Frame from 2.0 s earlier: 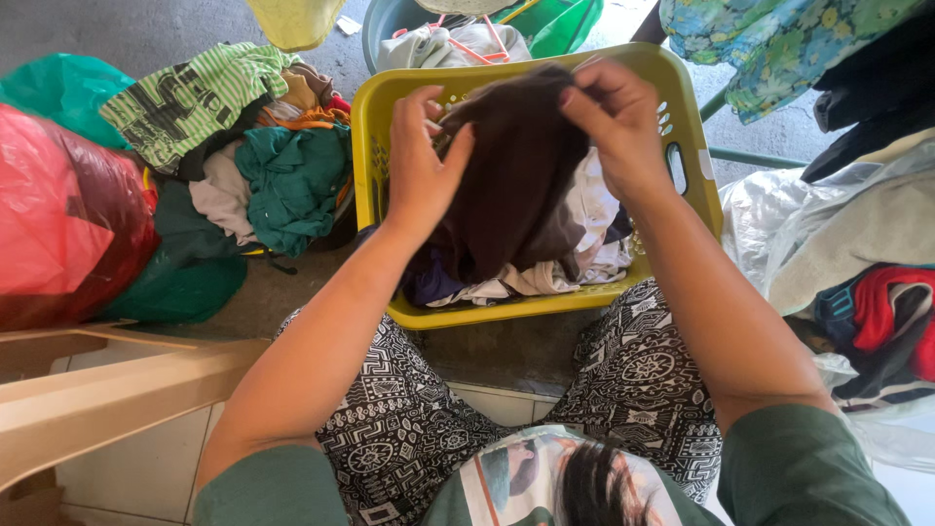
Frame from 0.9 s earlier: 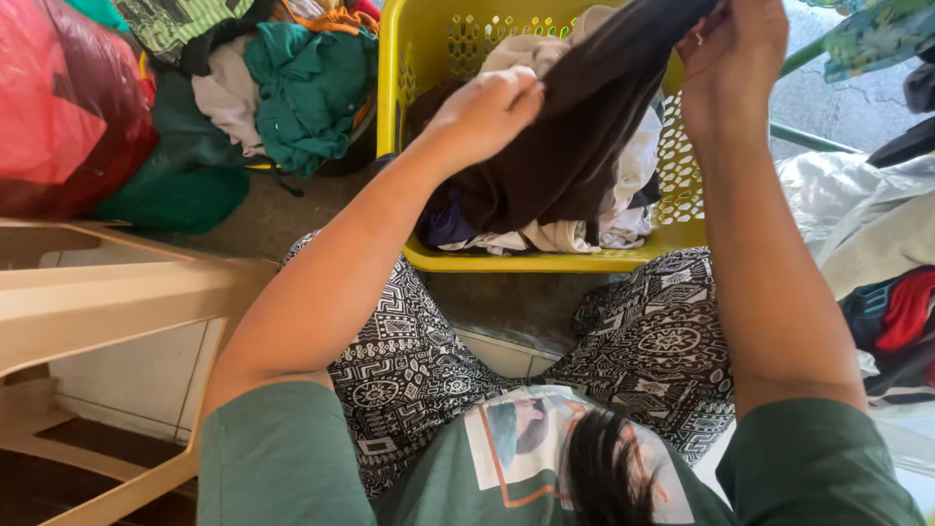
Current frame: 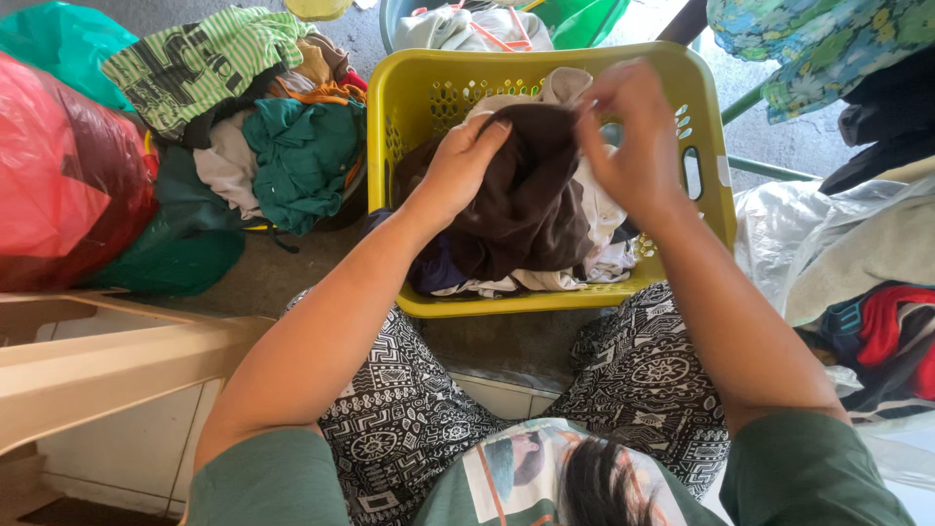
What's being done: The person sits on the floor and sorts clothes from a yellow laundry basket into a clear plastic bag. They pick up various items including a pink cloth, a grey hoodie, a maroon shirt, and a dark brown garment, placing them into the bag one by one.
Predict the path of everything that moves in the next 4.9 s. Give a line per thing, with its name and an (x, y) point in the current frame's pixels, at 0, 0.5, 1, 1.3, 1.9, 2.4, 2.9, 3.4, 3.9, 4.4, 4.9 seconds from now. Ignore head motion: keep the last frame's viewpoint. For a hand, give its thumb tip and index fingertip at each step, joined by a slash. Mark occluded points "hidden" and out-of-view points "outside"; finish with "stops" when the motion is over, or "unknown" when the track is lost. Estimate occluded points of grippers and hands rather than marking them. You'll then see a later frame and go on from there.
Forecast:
dark brown garment: (523, 190) (511, 200) (549, 172) (542, 155) (521, 186) (526, 182) (523, 210) (513, 195) (522, 187) (521, 182) (510, 202)
left hand: (503, 127)/(516, 132) (510, 130)/(521, 131) (524, 184)/(524, 159) (474, 125)/(463, 99) (513, 126)/(517, 118) (508, 142)/(483, 135) (526, 169)/(503, 147) (459, 136)/(459, 112) (507, 122)/(505, 120) (479, 97)/(505, 90) (518, 128)/(524, 118)
right hand: (588, 114)/(593, 110) (524, 185)/(536, 173) (683, 68)/(690, 65) (746, 33)/(741, 36) (526, 149)/(538, 131) (602, 93)/(597, 96) (529, 155)/(544, 139) (575, 133)/(585, 121) (583, 112)/(558, 99) (558, 114)/(557, 118) (533, 153)/(528, 146)

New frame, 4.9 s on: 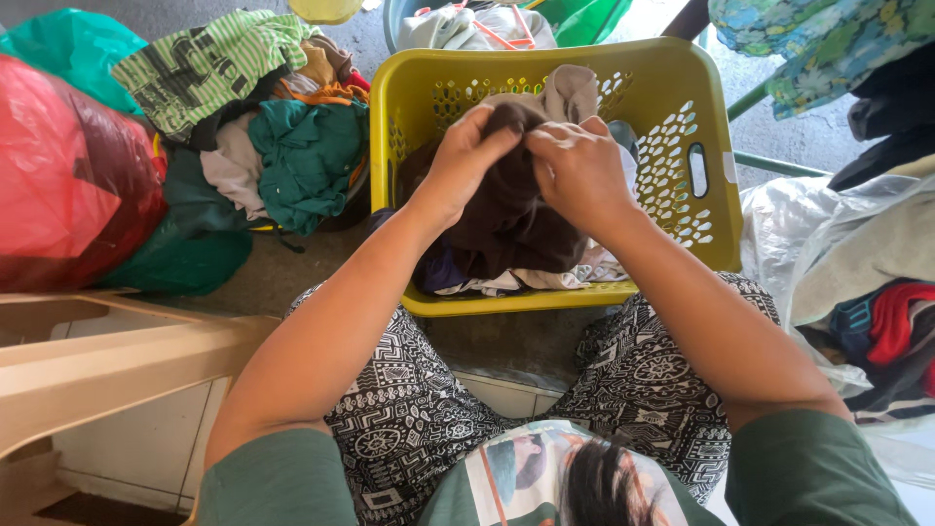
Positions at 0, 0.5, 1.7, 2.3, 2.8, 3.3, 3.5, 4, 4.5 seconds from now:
dark brown garment: (511, 202) (510, 207) (547, 139) (526, 211) (524, 191) (517, 197) (527, 201) (539, 198) (530, 203)
left hand: (517, 129)/(523, 118) (522, 154)/(522, 152) (457, 144)/(453, 118) (542, 170)/(520, 146) (487, 104)/(504, 106) (498, 114)/(501, 109) (529, 137)/(526, 118) (528, 182)/(514, 153) (522, 146)/(528, 144)
right hand: (533, 153)/(528, 146) (543, 184)/(541, 164) (788, 11)/(774, 0) (538, 142)/(544, 142) (534, 151)/(556, 141) (537, 141)/(562, 148) (540, 144)/(548, 147) (601, 95)/(586, 91) (553, 121)/(553, 138)

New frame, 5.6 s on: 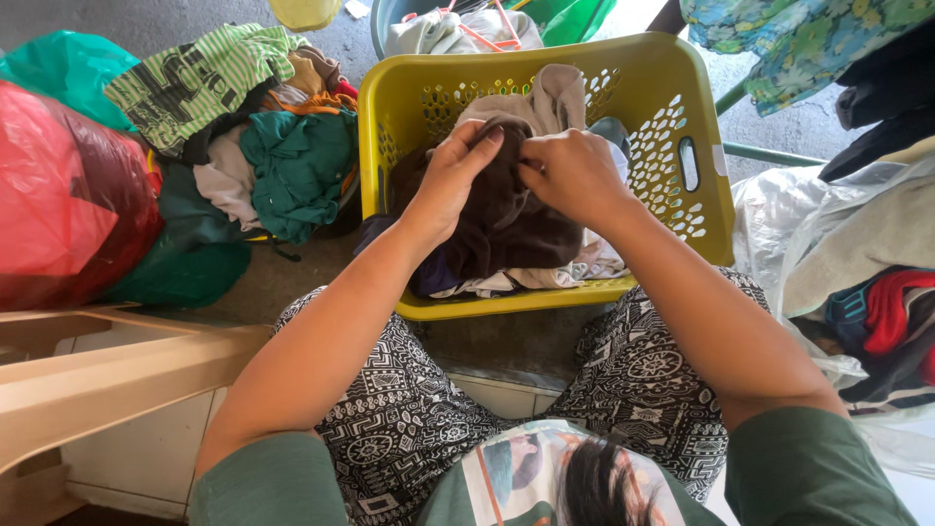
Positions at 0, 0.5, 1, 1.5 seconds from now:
dark brown garment: (504, 207) (504, 205) (526, 173) (524, 159)
left hand: (495, 136)/(506, 134) (503, 139)/(509, 131) (492, 186)/(493, 159) (460, 173)/(447, 136)
right hand: (523, 171)/(531, 166) (527, 172)/(533, 162) (628, 80)/(621, 73) (684, 34)/(686, 20)

